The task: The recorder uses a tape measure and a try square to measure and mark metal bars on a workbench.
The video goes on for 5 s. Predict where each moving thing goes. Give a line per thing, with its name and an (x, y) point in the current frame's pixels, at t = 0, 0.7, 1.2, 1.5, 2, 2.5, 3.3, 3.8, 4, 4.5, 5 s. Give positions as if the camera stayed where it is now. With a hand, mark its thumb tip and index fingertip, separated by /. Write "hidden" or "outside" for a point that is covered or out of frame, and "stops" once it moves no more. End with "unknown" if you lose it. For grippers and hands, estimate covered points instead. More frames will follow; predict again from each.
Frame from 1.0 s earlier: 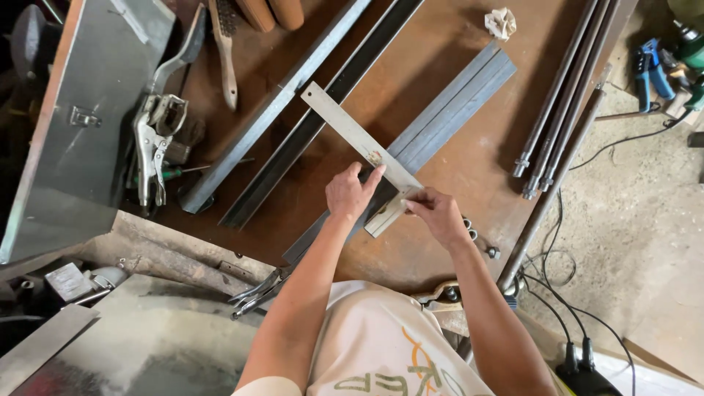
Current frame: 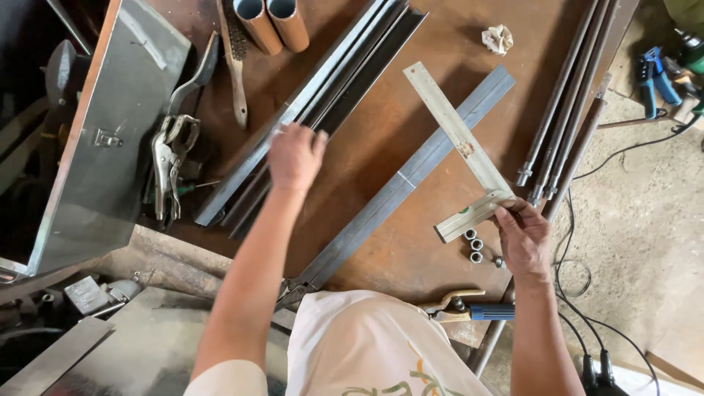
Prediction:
metal try square: (463, 145) (419, 152) (410, 158) (408, 158) (402, 157) (409, 147) (374, 156) (366, 157) stops
grey steel angle bar: (333, 116) (395, 144) (394, 159) (393, 161) (387, 160) (397, 153) stops
left hand: (323, 134)/(306, 136) (368, 166)/(368, 165) (384, 174)/(372, 167) (385, 174)/(375, 170) (380, 174)/(372, 166) (386, 170)/(379, 162) (381, 177)/(374, 168) (379, 175)/(370, 175) stops
right hand: (501, 212)/(502, 204) (465, 208)/(464, 207) (448, 212)/(444, 206) (441, 211)/(436, 205) (434, 207)/(430, 200) (445, 197)/(441, 192) (410, 203)/(407, 199) (402, 205)/(401, 202) stops

